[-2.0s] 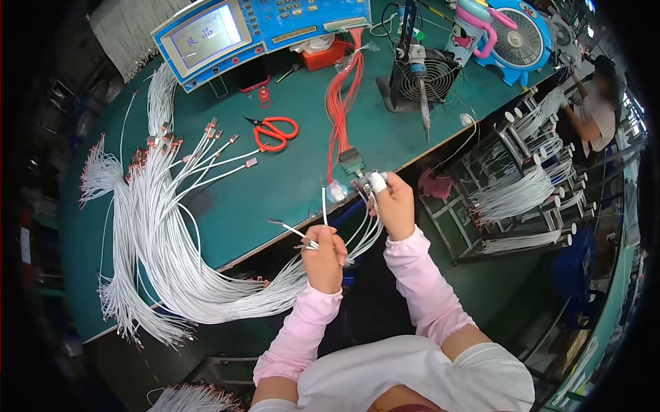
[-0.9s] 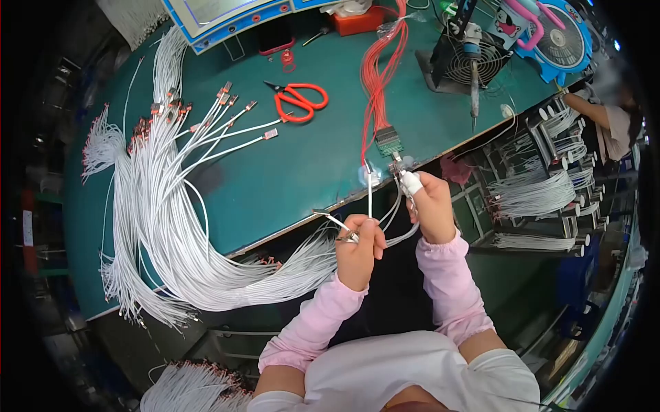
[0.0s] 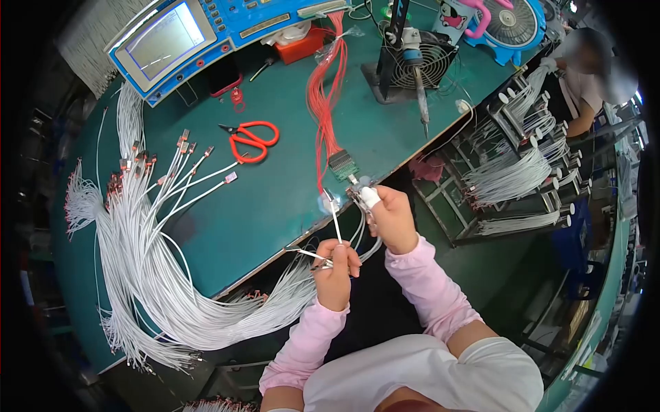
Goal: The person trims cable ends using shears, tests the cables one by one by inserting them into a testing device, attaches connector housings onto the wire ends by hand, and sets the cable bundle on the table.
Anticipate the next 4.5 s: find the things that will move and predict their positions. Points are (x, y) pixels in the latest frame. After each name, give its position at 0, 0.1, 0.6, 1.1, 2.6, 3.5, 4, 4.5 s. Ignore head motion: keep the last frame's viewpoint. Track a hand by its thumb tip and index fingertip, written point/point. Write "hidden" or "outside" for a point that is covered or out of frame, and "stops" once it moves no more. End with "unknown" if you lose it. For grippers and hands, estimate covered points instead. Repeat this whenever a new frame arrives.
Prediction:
small bunch of white cables: (349, 252) (355, 256) (361, 255) (348, 265) (339, 248) (327, 252) (331, 250) (334, 249)
left hand: (340, 246)/(347, 246) (347, 249)/(353, 249) (373, 263)/(375, 257) (319, 244)/(321, 236) (339, 236)/(340, 217) (319, 234)/(317, 217) (325, 233)/(336, 230) (330, 230)/(340, 227)
right hand: (364, 192)/(361, 206) (364, 192)/(361, 206) (383, 225)/(383, 208) (394, 205)/(387, 216) (366, 197)/(362, 213) (394, 191)/(382, 193) (367, 198)/(368, 213) (366, 196)/(364, 209)

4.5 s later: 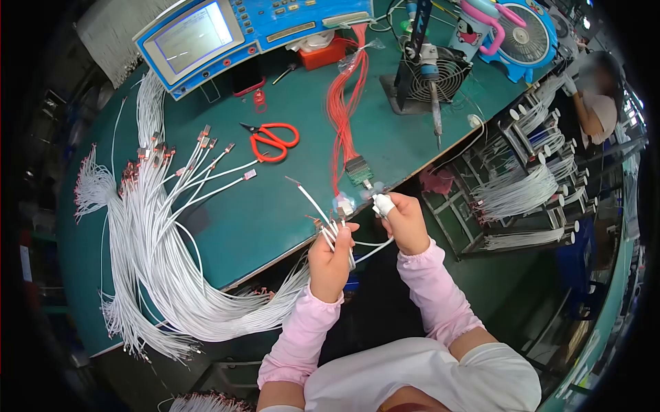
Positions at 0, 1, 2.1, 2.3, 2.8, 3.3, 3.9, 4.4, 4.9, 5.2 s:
small bunch of white cables: (345, 249) (357, 246) (365, 266) (364, 267) (363, 267) (373, 271) (365, 268) (370, 249) (376, 254) (361, 265)
left hand: (343, 230)/(353, 228) (364, 244)/(369, 242) (358, 243)/(358, 234) (358, 244)/(357, 240) (353, 241)/(355, 240) (371, 251)/(374, 243) (349, 247)/(366, 247) (372, 246)/(379, 243) (372, 249)/(375, 242) (353, 243)/(363, 243)
right hand: (379, 201)/(376, 213) (396, 221)/(390, 207) (378, 206)/(374, 218) (378, 206)/(374, 217) (380, 201)/(377, 215) (374, 252)/(369, 236) (384, 208)/(385, 223) (380, 198)/(375, 210) (400, 204)/(398, 204) (381, 197)/(377, 201)

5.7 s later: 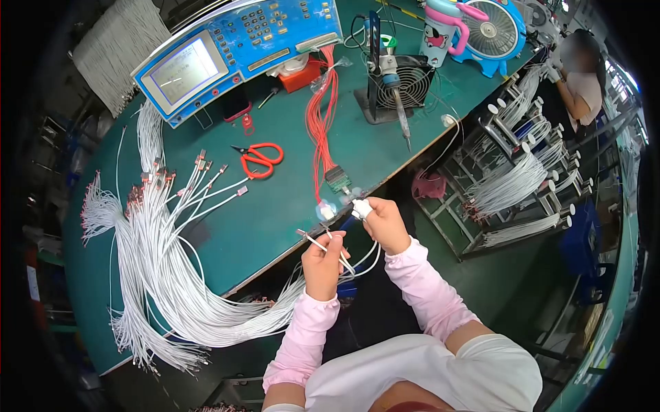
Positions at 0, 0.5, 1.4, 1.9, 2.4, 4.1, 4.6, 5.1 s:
left hand: (336, 237)/(344, 235) (342, 234)/(349, 234) (338, 241)/(344, 233) (340, 241)/(346, 237) (347, 240)/(353, 236) (280, 226)/(268, 212) (276, 241)/(267, 223) unknown
right hand: (359, 206)/(356, 216) (357, 205)/(355, 216) (362, 203)/(358, 217) (356, 206)/(355, 218) (356, 203)/(351, 210) (357, 203)/(351, 209) (358, 226)/(360, 238) unknown

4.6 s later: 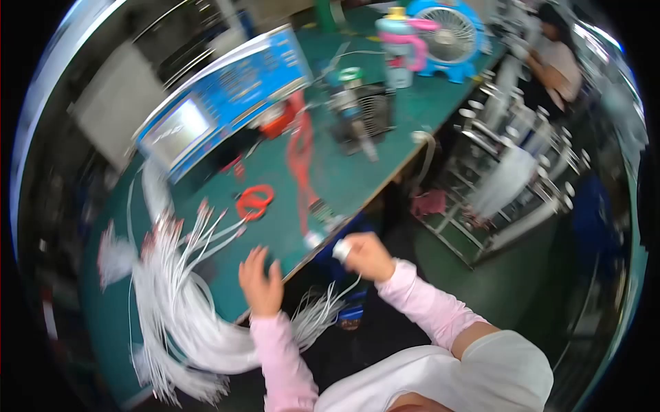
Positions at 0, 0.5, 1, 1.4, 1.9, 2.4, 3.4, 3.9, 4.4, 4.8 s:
large bundle of white USB cables: (196, 332) (203, 338) (207, 343) (195, 321) (214, 322) (210, 325) (229, 313) (77, 255) (50, 261) (35, 261)

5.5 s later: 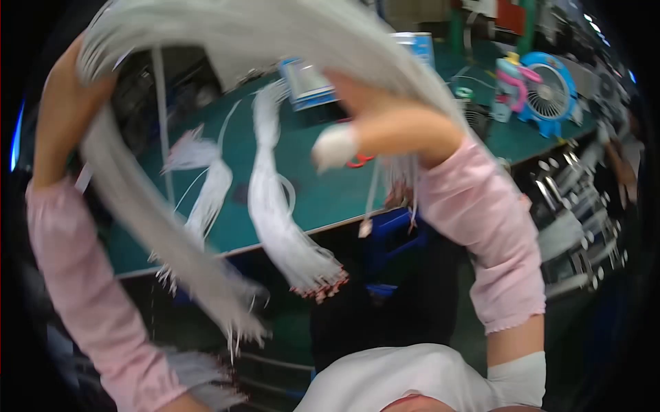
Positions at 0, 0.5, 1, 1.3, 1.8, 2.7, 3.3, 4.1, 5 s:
large bundle of white USB cables: (217, 26) (214, 107) (283, 184) (329, 226) (336, 233) (348, 232) (349, 202) (341, 190) (343, 186)
half bundle of white USB cables: hidden hidden hidden hidden (297, 214) (237, 228) (247, 198) stops
left hand: (105, 65)/(104, 35) (158, 187)/(140, 166) (267, 265)/(279, 231) (324, 265)/(328, 247) (310, 231)/(313, 228) (239, 201)/(237, 212) (367, 191)/(375, 176) (355, 176)/(359, 166) (356, 176)/(363, 168)
right hand: (307, 160)/(321, 100) (360, 55)/(288, 45) (283, 181)/(265, 172) (332, 232)/(321, 229) (343, 226)/(330, 219) (356, 215)/(340, 211) (344, 214)/(347, 206) (362, 171)/(364, 164) (372, 163)/(369, 167)

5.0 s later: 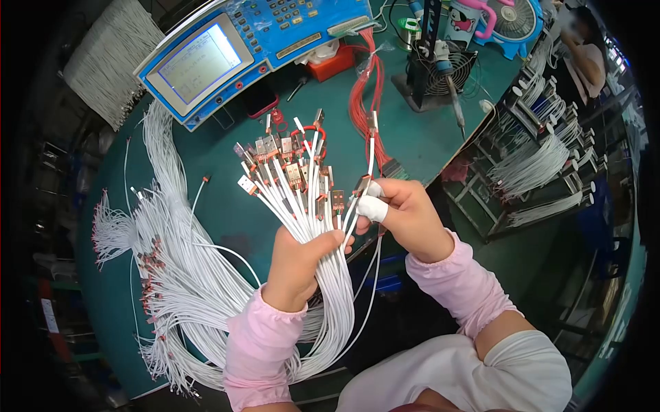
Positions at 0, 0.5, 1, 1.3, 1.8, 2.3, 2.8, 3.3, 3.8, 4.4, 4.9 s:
large bundle of white USB cables: (330, 263) (333, 264) (336, 269) (334, 268) (335, 270) (333, 272) (334, 274) stops
right hand: (362, 204)/(359, 210) (370, 204)/(360, 209) (346, 224)/(344, 209) (349, 217)/(352, 209) (356, 217)/(347, 195) (352, 218)/(346, 191) (350, 211)/(346, 189) (358, 201)/(358, 185) (351, 216)/(353, 192) (356, 203)/(349, 188) (360, 202)/(360, 197)

